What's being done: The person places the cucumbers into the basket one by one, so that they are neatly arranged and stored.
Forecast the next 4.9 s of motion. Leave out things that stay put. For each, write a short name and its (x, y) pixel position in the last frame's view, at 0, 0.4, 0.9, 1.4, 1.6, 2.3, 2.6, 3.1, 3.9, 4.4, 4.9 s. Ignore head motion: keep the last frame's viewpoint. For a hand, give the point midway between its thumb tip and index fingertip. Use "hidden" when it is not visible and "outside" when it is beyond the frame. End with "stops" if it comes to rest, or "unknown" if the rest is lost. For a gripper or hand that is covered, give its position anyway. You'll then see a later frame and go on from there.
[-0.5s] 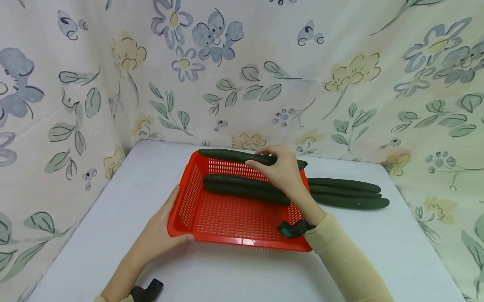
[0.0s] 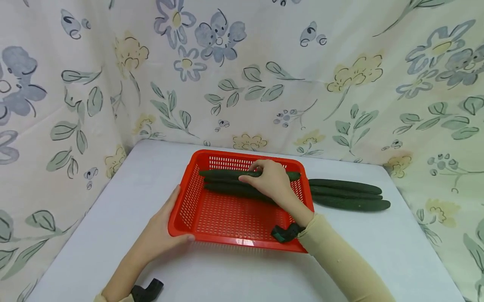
dark green cucumber: (250, 175) (250, 181) (246, 187) (244, 196) (245, 200) (246, 204) stops
right hand: (243, 176) (242, 182) (239, 188) (243, 199) (244, 202) (244, 195) (257, 185) (305, 178) (360, 196) (358, 202) (353, 207)

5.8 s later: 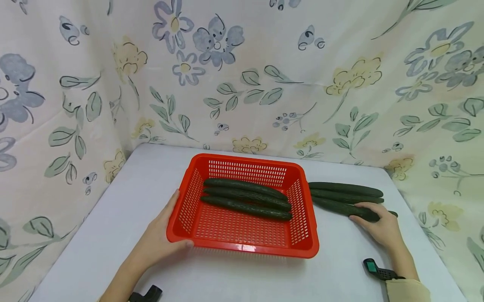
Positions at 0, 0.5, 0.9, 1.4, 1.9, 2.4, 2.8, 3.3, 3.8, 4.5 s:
dark green cucumber: (352, 211) (354, 213) (355, 209) (359, 202) (358, 195) (348, 186) (327, 171) (297, 159) (264, 156) (241, 172)
right hand: (355, 212) (355, 213) (358, 211) (362, 204) (361, 197) (348, 187) (328, 173) (300, 160) (266, 159) (241, 173)

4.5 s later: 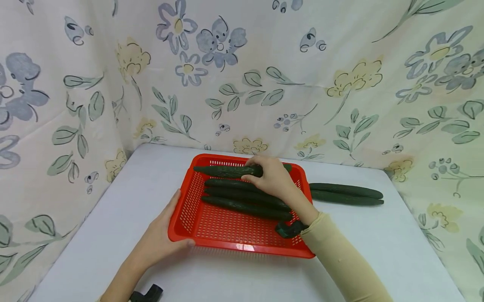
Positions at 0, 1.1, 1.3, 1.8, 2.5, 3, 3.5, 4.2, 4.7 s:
dark green cucumber: (243, 172) (245, 203) (245, 211) (245, 223) (246, 219) stops
right hand: (243, 173) (241, 205) (241, 215) (242, 228) (243, 222) (247, 195) (289, 177) (337, 178) (353, 183)

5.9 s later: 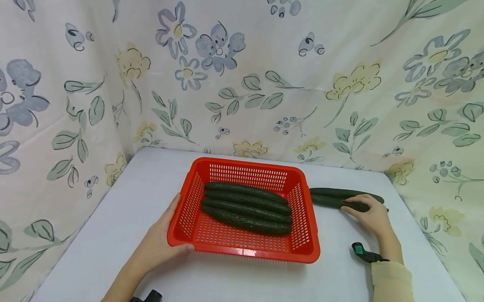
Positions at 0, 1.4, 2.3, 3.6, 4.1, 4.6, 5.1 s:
dark green cucumber: (348, 204) (349, 207) (350, 204) (358, 189) (340, 182) (313, 165) (277, 158)
right hand: (346, 205) (346, 207) (349, 204) (355, 187) (337, 182) (311, 167) (274, 161)

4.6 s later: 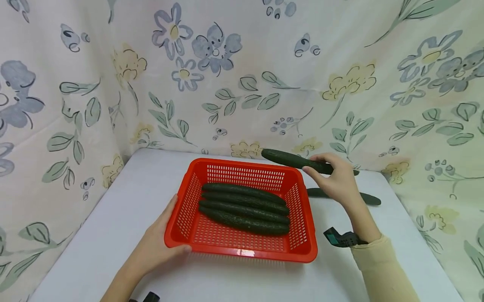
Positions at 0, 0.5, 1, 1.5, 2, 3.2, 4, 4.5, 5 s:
dark green cucumber: (310, 164) (274, 158) (252, 169) (242, 195) (239, 205) (241, 243) stops
right hand: (308, 166) (271, 161) (246, 171) (235, 196) (232, 207) (238, 228) (266, 187) (310, 183) (348, 179)

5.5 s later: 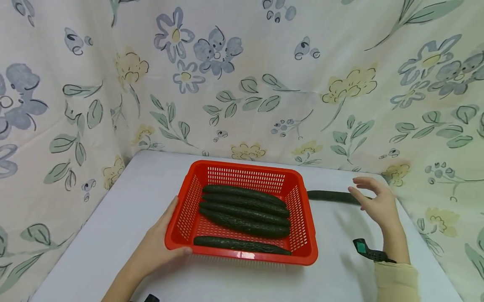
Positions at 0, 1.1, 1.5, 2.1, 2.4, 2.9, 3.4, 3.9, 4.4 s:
dark green cucumber: (343, 197) (344, 198) (344, 200) (344, 200) (346, 197) (352, 187) (345, 182) (324, 166) (278, 155)
right hand: (353, 184) (340, 198) (340, 200) (341, 199) (344, 196) (352, 188) (345, 181) (323, 166) (276, 154)

